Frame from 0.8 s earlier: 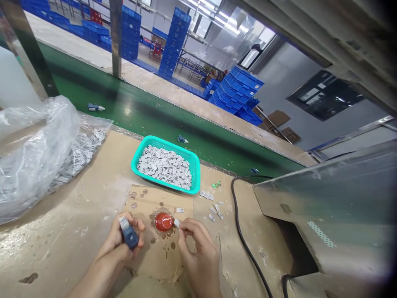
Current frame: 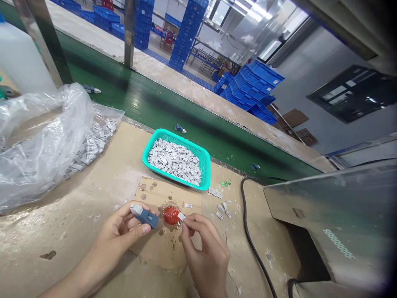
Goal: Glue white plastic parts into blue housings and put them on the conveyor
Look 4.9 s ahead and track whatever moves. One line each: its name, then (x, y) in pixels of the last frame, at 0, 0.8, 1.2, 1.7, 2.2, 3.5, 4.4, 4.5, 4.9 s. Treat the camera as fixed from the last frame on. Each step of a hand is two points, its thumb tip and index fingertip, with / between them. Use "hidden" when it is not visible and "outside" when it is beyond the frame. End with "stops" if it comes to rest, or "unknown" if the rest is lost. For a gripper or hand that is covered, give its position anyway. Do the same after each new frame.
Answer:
blue housing with white tip: (145, 216) (154, 230) (152, 206) (149, 91) (82, 64) (82, 64) (82, 64) (82, 64) hidden
blue housing with white tip: (181, 128) (181, 128) (181, 128) (181, 128) (151, 80) (143, 232) (149, 219) (150, 218) (150, 229)
small white plastic part: (181, 216) (163, 232) (143, 207) hidden hidden hidden hidden hidden hidden
small white plastic part: hidden hidden hidden hidden hidden (169, 231) (181, 219) (181, 219) (187, 215)
left hand: (152, 222)/(151, 214) (158, 236)/(161, 226) (149, 198)/(153, 184) (153, 106)/(152, 103) (157, 97)/(156, 98) (174, 232)/(168, 240) (149, 215)/(151, 196) (150, 215)/(153, 198) (153, 224)/(154, 204)
right hand: (188, 226)/(183, 226) (171, 241)/(165, 241) (180, 235)/(173, 216) (200, 173)/(189, 169) unknown

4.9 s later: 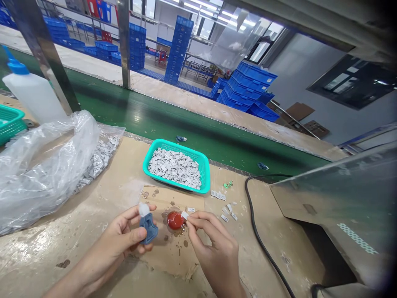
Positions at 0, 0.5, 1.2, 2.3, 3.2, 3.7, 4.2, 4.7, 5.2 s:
blue housing with white tip: (148, 225) (151, 225) (152, 226) (134, 111) (119, 114) (119, 114) (119, 114) (119, 114) hidden
blue housing with white tip: (181, 139) (181, 139) (181, 139) (181, 139) (161, 146) (155, 245) (148, 242) (151, 220) (150, 223)
small white plastic part: (185, 215) (175, 224) (161, 226) hidden hidden hidden hidden hidden hidden
small white plastic part: hidden hidden hidden hidden (210, 197) (176, 251) (176, 234) (181, 221) (181, 222)
left hand: (152, 224)/(154, 207) (158, 230)/(155, 222) (162, 233)/(157, 231) (140, 118)/(137, 113) (158, 149)/(164, 137) (176, 248)/(158, 250) (163, 230)/(156, 231) (155, 221)/(155, 203) (152, 224)/(160, 212)
right hand: (192, 222)/(186, 226) (183, 229)/(178, 227) (170, 236)/(161, 234) (201, 170)/(195, 173) (211, 200)/(212, 201) (180, 260)/(176, 262) (186, 241)/(177, 238) (188, 229)/(181, 227) (191, 230)/(185, 229)

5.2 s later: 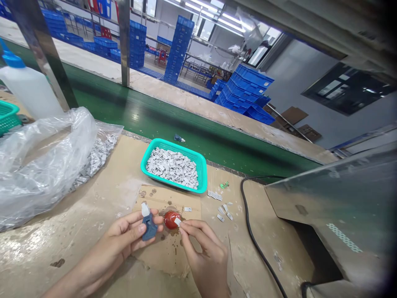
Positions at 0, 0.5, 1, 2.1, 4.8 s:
blue housing with white tip: (148, 223) (149, 232) (157, 233) (156, 235) (140, 114)
blue housing with white tip: (179, 138) (179, 138) (179, 138) (179, 138) (158, 206)
small white plastic part: (178, 222) (184, 223) (169, 234) (160, 229) hidden
left hand: (149, 223)/(157, 211) (158, 233)/(161, 220) (162, 235)/(164, 230) (158, 232)/(158, 221) (180, 220)/(164, 212)
right hand: (188, 230)/(182, 228) (188, 231)/(187, 227) (176, 244)/(170, 237) (168, 251)/(161, 231) (180, 229)/(174, 230)

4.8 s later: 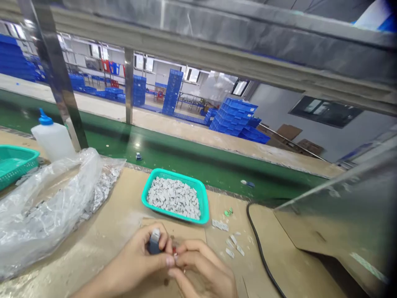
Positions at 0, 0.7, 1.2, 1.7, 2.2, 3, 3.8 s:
blue housing with white tip: (154, 243) (146, 237) (148, 224) (152, 229) (152, 232) (154, 234) (159, 253)
small white plastic part: (174, 259) (189, 259) (179, 259) (179, 259) (177, 259) (183, 259) (172, 257)
left hand: (176, 257)/(161, 249) (155, 242)/(155, 236) (151, 230)/(151, 218) (153, 231)/(155, 225) (154, 233)/(156, 227) (155, 238)/(158, 229) (160, 259)/(167, 251)
right hand: (178, 269)/(172, 271) (195, 268)/(190, 272) (186, 270)/(180, 271) (186, 269)/(180, 270) (185, 270)/(177, 271) (187, 269)/(184, 269) (178, 270)/(173, 262)

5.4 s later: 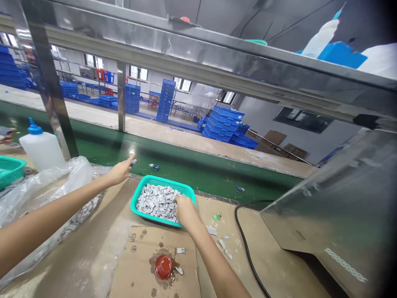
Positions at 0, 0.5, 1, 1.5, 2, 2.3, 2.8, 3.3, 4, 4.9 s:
blue housing with white tip: (133, 161) (124, 165) (124, 165) (124, 165) (124, 165) (124, 165) (124, 165) (124, 165) hidden hidden
blue housing with white tip: (154, 166) (153, 166) (140, 207) outside (126, 247) (127, 243) (126, 240) (133, 250) (135, 256) (126, 231)
small white plastic part: hidden hidden (161, 259) outside (167, 262) (163, 261) (163, 261) (161, 259) (151, 263) hidden
left hand: (131, 167)/(135, 155) (155, 170)/(155, 165) unknown
right hand: (171, 202)/(173, 200) (178, 208)/(173, 206) (167, 250)/(157, 239) outside (174, 271)/(167, 269) (170, 271)/(161, 270) (170, 272)/(161, 270) (170, 270)/(161, 267) (158, 274)/(151, 263) (159, 244)/(151, 227)

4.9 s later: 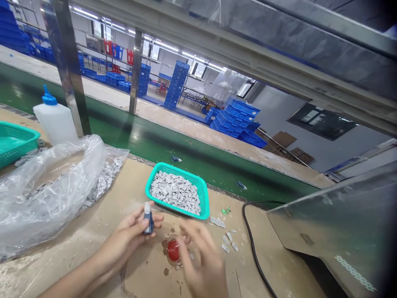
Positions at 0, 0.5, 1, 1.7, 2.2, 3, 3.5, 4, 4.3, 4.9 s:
blue housing with white tip: (148, 219) (161, 146) (106, 144) (106, 144) (106, 144) (106, 144) (106, 144) (106, 144) hidden hidden
blue housing with white tip: (176, 159) (176, 159) (170, 153) (158, 234) (148, 274) (150, 243) (148, 243) (141, 252) (156, 255) (156, 260)
small white plastic part: hidden hidden hidden (174, 249) (174, 290) (182, 249) (181, 249) (181, 248) (183, 255) (163, 262)
left hand: (153, 218)/(155, 204) (154, 153)/(153, 149) (175, 153)/(175, 150) (176, 235)/(163, 232) (175, 290)/(153, 274) (153, 250)/(154, 234) (150, 243)/(153, 231) (152, 249)/(152, 242) (160, 258)/(164, 247) (161, 267)/(163, 257)
right hand: (183, 236)/(176, 219) (190, 204)/(183, 200) (192, 201)/(187, 198) (182, 248)/(172, 244) (184, 295)/outside (191, 258)/(181, 258) (190, 260)/(179, 258) (190, 260)/(182, 257) (188, 264)/(183, 259) (174, 275)/(162, 270)

